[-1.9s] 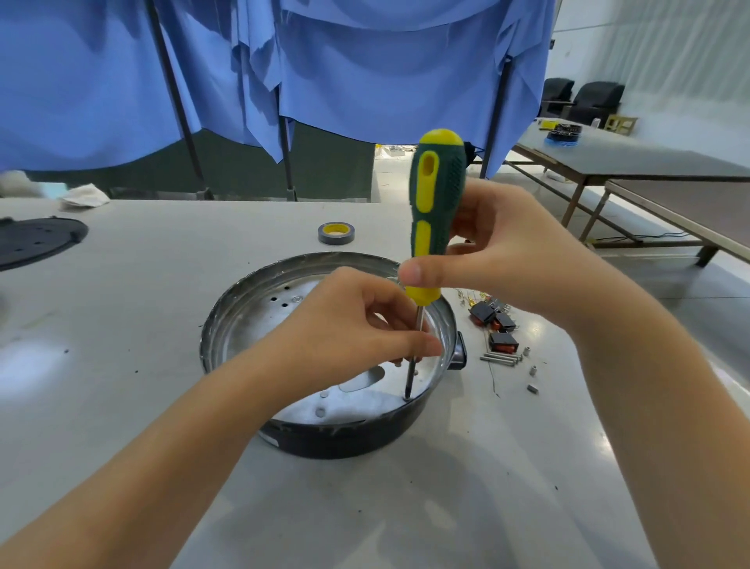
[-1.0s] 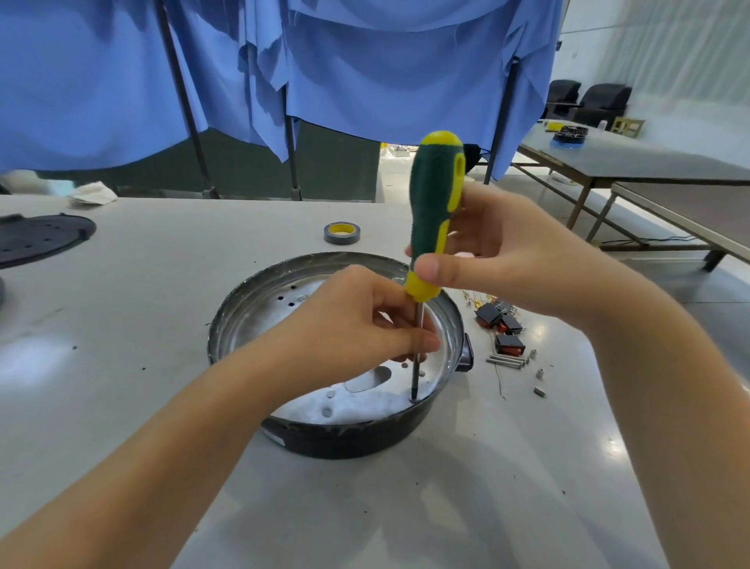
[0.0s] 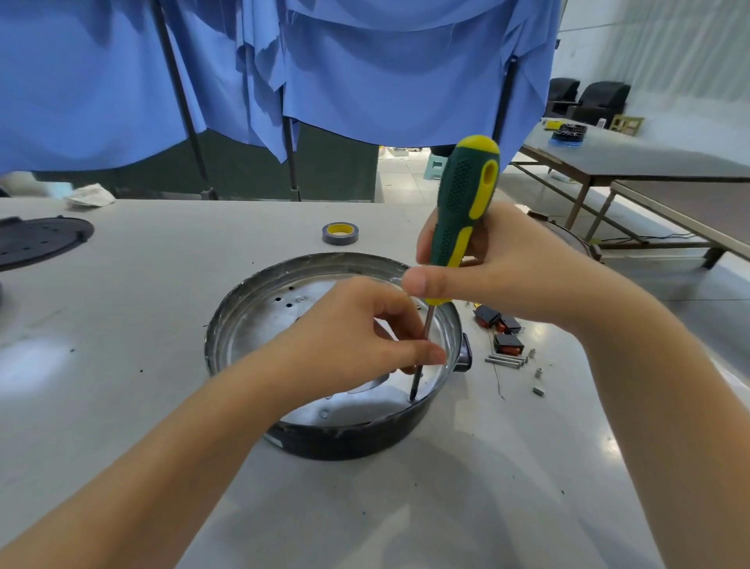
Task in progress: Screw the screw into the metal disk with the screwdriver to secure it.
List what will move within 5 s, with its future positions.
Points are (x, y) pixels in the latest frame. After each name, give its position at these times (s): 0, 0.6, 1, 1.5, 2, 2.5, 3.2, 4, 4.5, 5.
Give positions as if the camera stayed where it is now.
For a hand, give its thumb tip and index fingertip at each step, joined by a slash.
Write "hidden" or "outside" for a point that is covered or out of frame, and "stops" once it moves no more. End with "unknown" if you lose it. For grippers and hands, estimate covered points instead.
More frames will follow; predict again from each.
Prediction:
green and yellow screwdriver: (449, 249) hidden (426, 254) hidden hidden hidden hidden hidden hidden hidden
left hand: (445, 352)/(426, 352) (424, 388)/(420, 380) (406, 399)/(426, 383) (406, 395)/(428, 382) (406, 397)/(428, 384) (406, 397)/(427, 384) (407, 399)/(418, 390) (412, 403)/(430, 370) (412, 402)/(429, 365) (411, 403)/(435, 371)
right hand: (392, 283)/(411, 264) (402, 281)/(426, 214) (452, 199)/(430, 123) (418, 193)/(454, 156) (474, 150)/(417, 153) (441, 146)/(498, 164) (460, 161)/(406, 169) (467, 151)/(427, 149) (422, 165)/(455, 157) (444, 157)/(446, 175)

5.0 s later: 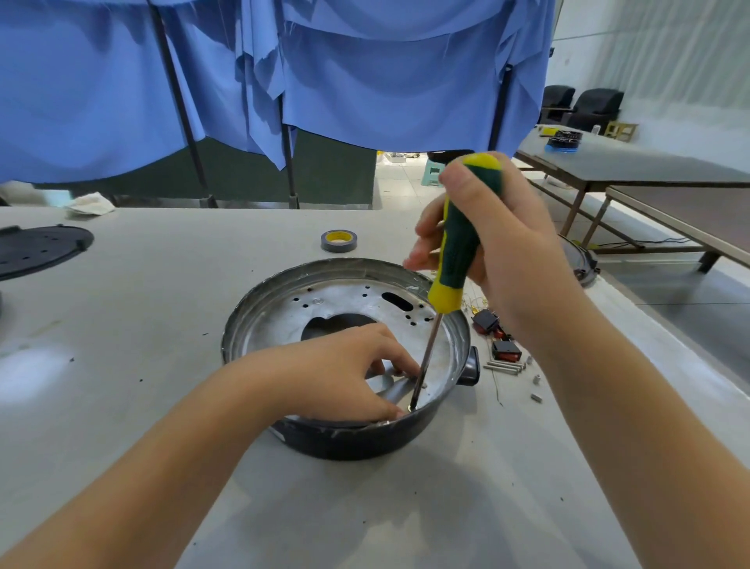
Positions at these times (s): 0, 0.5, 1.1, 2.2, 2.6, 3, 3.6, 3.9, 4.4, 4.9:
green and yellow screwdriver: (454, 265) (434, 265) (559, 251) (591, 390) (576, 395) stops
round black housing with metal disk: (346, 354) (347, 353) (346, 352) (330, 341) (332, 350) (355, 344) (356, 347) (359, 340) (333, 311) (310, 259)
small metal spacer: (537, 379) hidden hidden hidden hidden (541, 388) (507, 373) (486, 364) (443, 346) (342, 340)
left hand: (409, 410)/(433, 378) (410, 408)/(435, 371) (432, 443)/(433, 385) (434, 404)/(432, 356) (336, 438)/(337, 423) (396, 419)/(397, 409) (329, 434)/(326, 408) (335, 420)/(317, 404) (321, 351)/(300, 349) (278, 294)/(260, 309)
right hand: (440, 169)/(442, 186) (452, 163)/(450, 187) (546, 129)/(524, 161) (521, 323)/(547, 311) (517, 328)/(537, 312) (523, 379)/(520, 367) (471, 378)/(472, 378) (462, 386)/(457, 378) (450, 335)/(449, 331) (353, 349)/(363, 338)

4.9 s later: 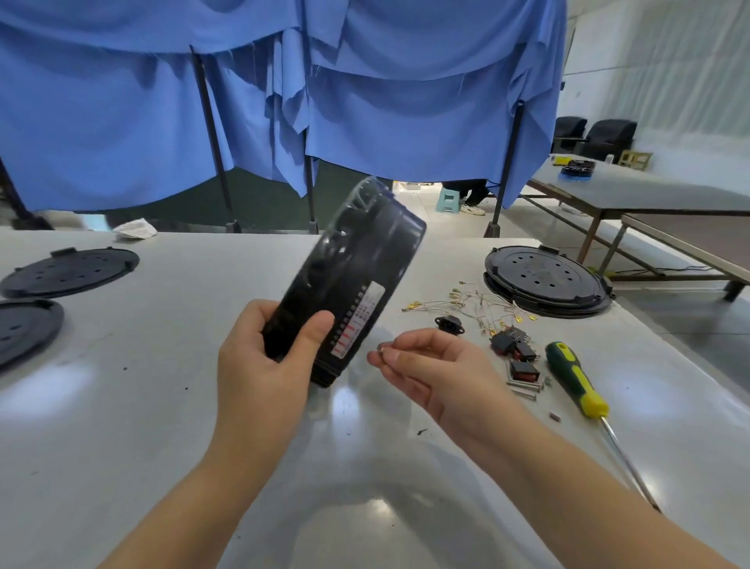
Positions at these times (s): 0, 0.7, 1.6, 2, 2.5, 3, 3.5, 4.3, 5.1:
round black housing with metal disk: (349, 282) (341, 282) (347, 284) (355, 283) (367, 287) (362, 286) (361, 294) (396, 352) (395, 354)
small metal spacer: (382, 350) (360, 325) (367, 329) hidden hidden hidden hidden hidden hidden
left hand: (323, 311)/(305, 324) (304, 301)/(304, 310) (314, 305)/(311, 311) (323, 307)/(317, 316) (339, 317)/(327, 326) (337, 314)/(323, 319) (347, 324)/(318, 334) (414, 409)/(391, 409) (424, 407)/(393, 419)
right hand: (383, 363)/(393, 352) (360, 331)/(376, 330) (363, 337)/(382, 330) (364, 339)/(389, 334) (378, 341)/(383, 338) (389, 332)/(379, 334) (377, 360)/(366, 361) (444, 435)/(427, 425) (514, 391)/(519, 391)

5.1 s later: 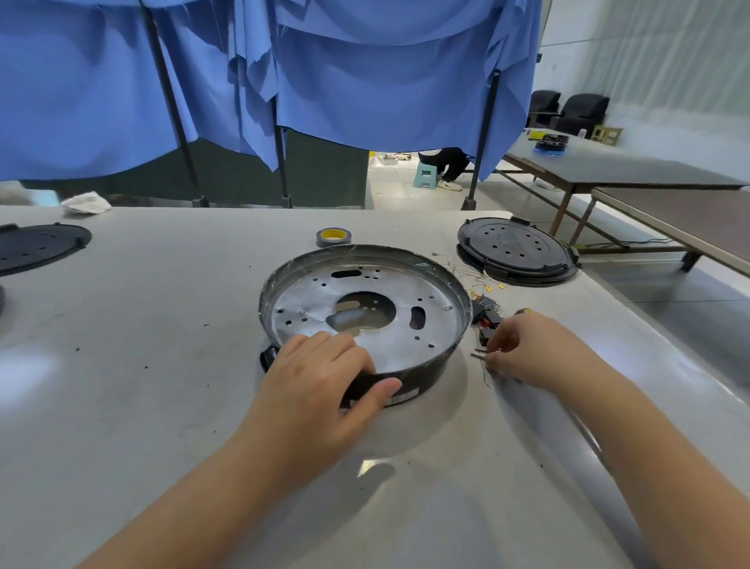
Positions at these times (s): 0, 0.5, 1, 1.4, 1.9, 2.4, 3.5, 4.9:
green and yellow screwdriver: (577, 420) (577, 420) (577, 420) (577, 420) (577, 420) (577, 420) hidden (558, 367)
round black housing with metal disk: (364, 323) (365, 323) (368, 333) (371, 335) (370, 331) (366, 331) (367, 335) (377, 333)
long silver screw: (479, 355) (537, 317) (394, 355) (372, 375) (387, 368) (391, 377) hidden hidden
left hand: (393, 375)/(363, 388) (333, 349)/(351, 358) (363, 376)/(360, 409) (384, 426)/(353, 396) (384, 409)/(335, 395) (376, 406)/(318, 392) (377, 399)/(312, 391) (410, 386)/(392, 386)
right hand: (484, 357)/(489, 357) (506, 310)/(505, 316) (388, 339)/(396, 341) (376, 364)/(375, 365) (394, 352)/(386, 358) (396, 364)/(391, 369) (378, 386)/(381, 388) (500, 312)/(538, 321)

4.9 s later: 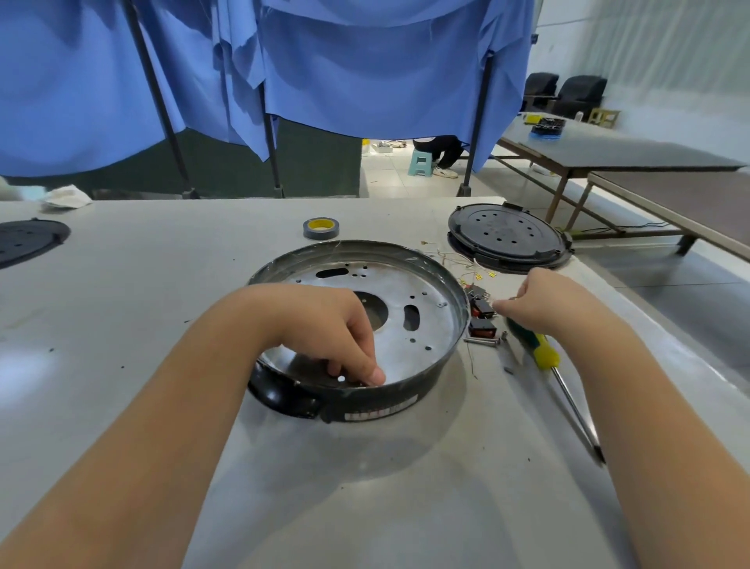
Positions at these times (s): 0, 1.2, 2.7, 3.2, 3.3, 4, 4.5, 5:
green and yellow screwdriver: (546, 357) (474, 238) (354, 246) (384, 240) (381, 241) (373, 242) stops
left hand: (391, 381)/(373, 380) (380, 386)/(366, 383) (380, 379)/(375, 369) (399, 341)/(391, 335) (395, 339)/(400, 330) (394, 341)/(404, 304) (388, 342)/(403, 327) (397, 339)/(395, 320)
right hand: (488, 301)/(526, 309) (461, 169)/(468, 149) (332, 215)/(359, 131) (320, 197)/(402, 148) (347, 182)/(379, 148) (325, 244)/(359, 205) (388, 240)/(351, 170) (320, 235)/(373, 193)

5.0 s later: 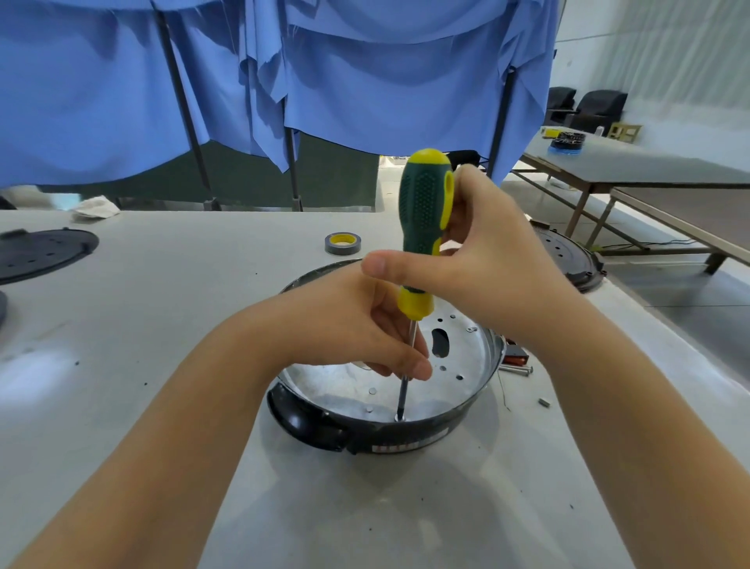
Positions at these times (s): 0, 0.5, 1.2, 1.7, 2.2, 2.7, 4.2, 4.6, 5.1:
green and yellow screwdriver: (417, 272) (417, 272) (410, 271) (425, 276) (435, 278) (419, 274) (421, 274) (426, 277) (441, 279)
left hand: (432, 371)/(429, 350) (420, 372)/(440, 350) (417, 368)/(427, 353) (426, 372)/(418, 353) (422, 376)/(439, 361) (422, 364)/(428, 347) (418, 370)/(430, 346) (422, 371)/(431, 357) (421, 364)/(436, 358)
right hand: (359, 264)/(412, 218) (399, 293)/(389, 228) (410, 286)/(382, 223) (386, 291)/(404, 237) (449, 287)/(401, 213) (383, 263)/(395, 218) (390, 284)/(384, 223) (390, 293)/(408, 253) (446, 295)/(398, 232)

